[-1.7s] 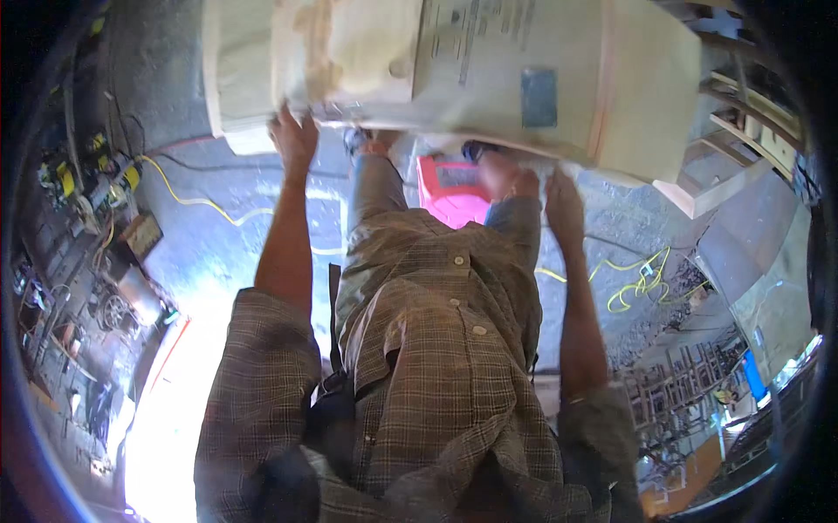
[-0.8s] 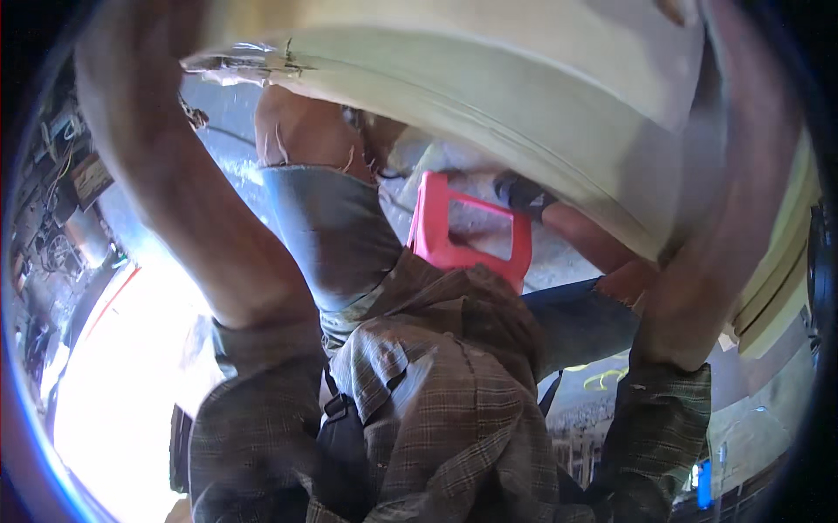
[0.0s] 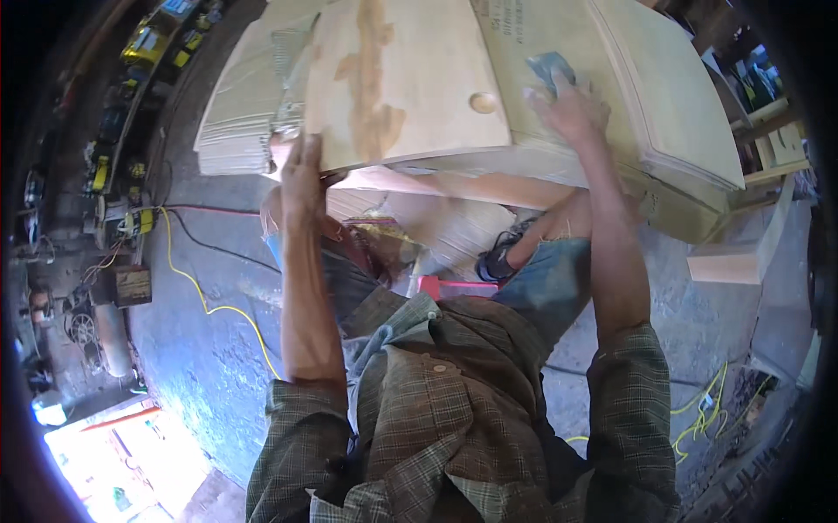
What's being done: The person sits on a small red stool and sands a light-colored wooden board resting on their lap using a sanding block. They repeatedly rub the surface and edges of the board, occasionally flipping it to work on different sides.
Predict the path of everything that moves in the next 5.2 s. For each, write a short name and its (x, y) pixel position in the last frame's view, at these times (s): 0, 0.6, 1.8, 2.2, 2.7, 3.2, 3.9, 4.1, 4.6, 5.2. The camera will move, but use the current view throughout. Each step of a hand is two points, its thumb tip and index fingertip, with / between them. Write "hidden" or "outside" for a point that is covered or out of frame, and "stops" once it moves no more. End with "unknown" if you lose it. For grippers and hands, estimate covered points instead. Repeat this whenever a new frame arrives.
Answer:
light wooden board: (402, 75) (462, 75) (486, 87) (491, 95) (498, 105) (506, 105) (506, 89) (500, 85) stops
blue-gray sanding block: (551, 73) (610, 58) (453, 69) (447, 42) (440, 16) (472, 102) (506, 109) (464, 36) (466, 80) (437, 28)
left hand: (318, 134)/(316, 123) (402, 149)/(385, 132) (383, 21)/(376, 11) (383, 14)/(370, 3) (391, 6)/outside (390, 13)/(388, 9) (389, 5)/outside (388, 3)/(382, 2) outside outside
right hand: (546, 90)/(560, 69) (617, 82)/(619, 67) (451, 125)/(459, 77) (414, 17)/(430, 0) (429, 55)/(442, 27) (452, 169)/(469, 111) (491, 176)/(493, 110) (466, 88)/(461, 40) (454, 147)/(459, 87) (431, 80)/(434, 33)

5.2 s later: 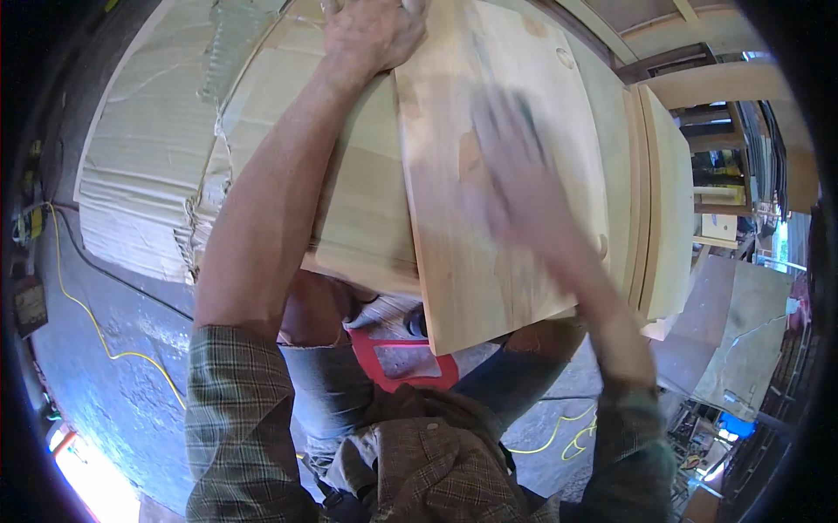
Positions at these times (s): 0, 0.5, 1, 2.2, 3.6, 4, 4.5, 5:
light wooden board: (500, 160) (498, 159) (503, 151) (507, 161) (501, 172) (492, 190) (494, 184) (496, 155)
blue-gray sanding block: (511, 120) (507, 154) (503, 191) (481, 246) (491, 187) (505, 178) (521, 168) (536, 158)
left hand: outside outside (420, 0)/outside outside outside (375, 5)/outside (384, 6)/outside outside
right hand: (458, 183)/(482, 103) (439, 9)/(459, 3) (454, 268)/(477, 186) (433, 322)/(455, 229) (439, 262)/(456, 185) (454, 144)/(475, 83) (474, 49)/(491, 22) (487, 220)/(510, 143)

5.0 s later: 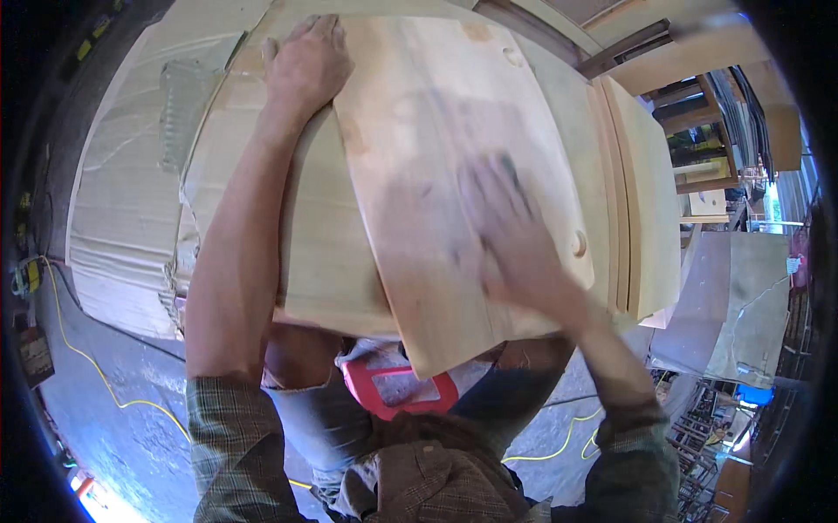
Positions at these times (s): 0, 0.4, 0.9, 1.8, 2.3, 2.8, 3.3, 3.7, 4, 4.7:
blue-gray sanding block: (494, 179) (470, 82) (487, 45) (510, 61) (482, 51) (487, 65) (490, 37) (493, 47) (484, 40) (492, 37)
right hand: (452, 250)/(465, 168) (421, 114)/(445, 62) (449, 49)/(476, 25) (469, 52)/(494, 36) (451, 57)/(476, 34) (453, 63)/(471, 37) (467, 43)/(482, 29) (468, 46)/(491, 33) (467, 49)/(477, 32) (476, 44)/(487, 30)

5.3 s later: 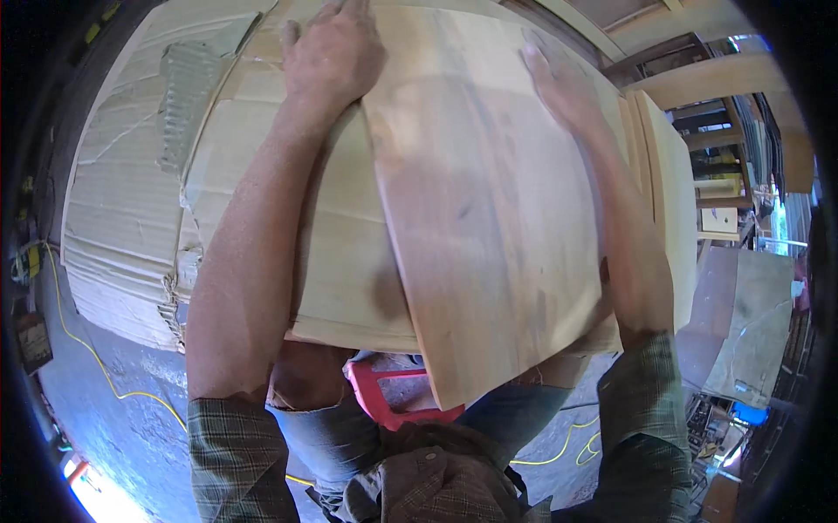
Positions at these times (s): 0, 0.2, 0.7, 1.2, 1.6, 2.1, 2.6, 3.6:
blue-gray sanding block: (545, 55) (536, 57) (522, 43) (525, 54) (528, 56) (496, 69) (468, 30) (483, 66)
right hand: (517, 49)/(528, 35) (509, 45)/(522, 24) (494, 47)/(507, 29) (494, 61)/(515, 32) (503, 64)/(517, 37) (458, 76)/(473, 35) (450, 45)/(455, 27) (471, 82)/(462, 48)

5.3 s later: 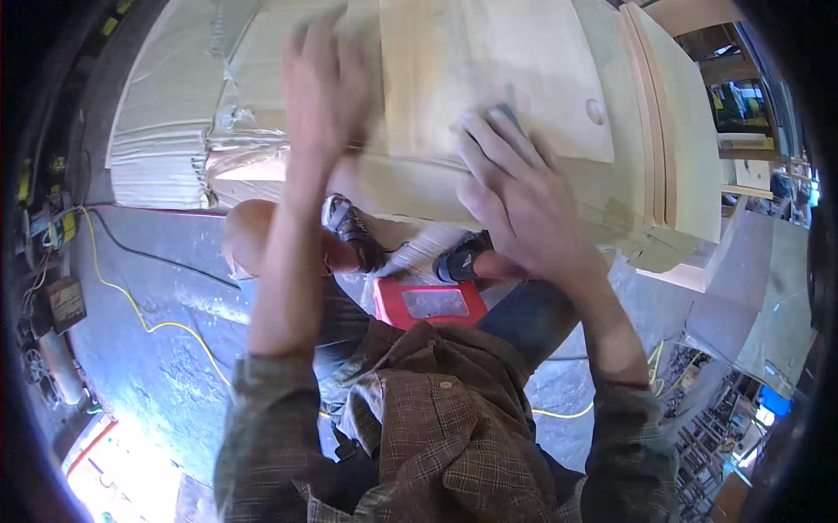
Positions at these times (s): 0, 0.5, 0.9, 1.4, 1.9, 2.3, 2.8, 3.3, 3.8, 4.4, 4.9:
light wooden board: (495, 63) (498, 107) (500, 58) (512, 102) (492, 93) (460, 90) (473, 115) (475, 91) (472, 78) (459, 73) (466, 71)
blue-gray sanding block: (503, 123) (569, 122) (618, 64) (605, 97) (537, 108) (524, 88) (479, 14) (439, 85) (392, 77) (395, 48) (415, 74)
left hand: (352, 27)/(347, 4) (398, 115)/(387, 106) (419, 89)/(384, 81) (419, 160)/(380, 153) (422, 141)/(404, 156) (444, 150)/(448, 167) (452, 214)/(449, 172) (451, 239)/(443, 177) (448, 244)/(447, 181) (450, 234)/(439, 164) (444, 228)/(436, 172)
right hand: (471, 200)/(465, 132) (547, 176)/(541, 129) (631, 77)/(629, 66) (630, 112)/(626, 90) (519, 133)/(522, 94) (506, 117)/(506, 77) (465, 49)/(476, 3) (411, 152)/(425, 67) (366, 144)/(383, 60) (377, 99)/(397, 28) (408, 134)/(399, 65)

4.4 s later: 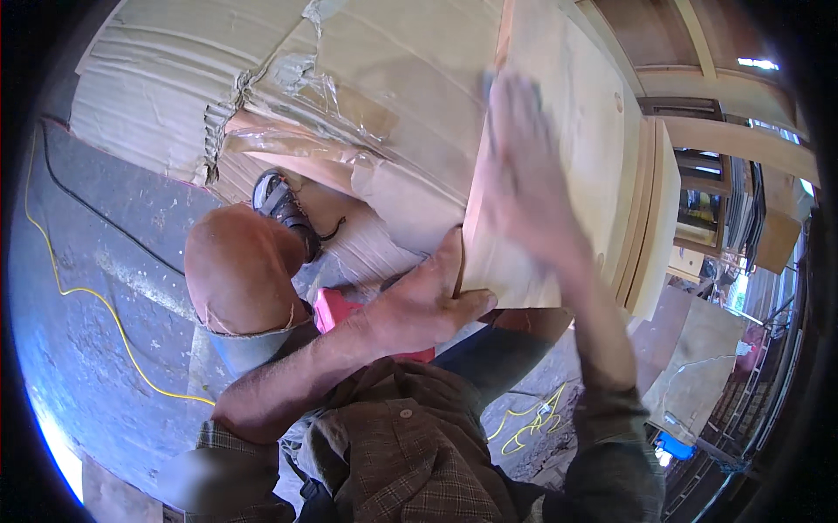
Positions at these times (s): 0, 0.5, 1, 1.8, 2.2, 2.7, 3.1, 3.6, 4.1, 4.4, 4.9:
light wooden board: (553, 157) (554, 155) (544, 189) (522, 172) (541, 203) (567, 176) (565, 153) (567, 162) (553, 148) (557, 155) (564, 157)
blue-gray sanding block: (508, 98) (518, 138) (507, 150) (489, 167) (509, 63) (515, 133) (535, 110) (535, 5) outside (537, 34) (574, 109)
left hand: (494, 301)/(490, 226) (487, 294)/(479, 230) (466, 293)/(473, 238) (371, 173)/(397, 165) (379, 189)/(460, 205) (461, 261)/(478, 234) (486, 275)/(484, 236) (492, 283)/(488, 239) (490, 289)/(486, 234) (492, 280)/(489, 229) (495, 277)/(493, 230)
right hand: (472, 144)/(508, 73) (484, 192)/(502, 117) (489, 60)/(492, 38) (404, 219)/(467, 152) (401, 85)/(470, 48) (462, 187)/(488, 121) (484, 135)/(517, 80) outside outside (503, 36)/(533, 7) (583, 122)/(585, 86)

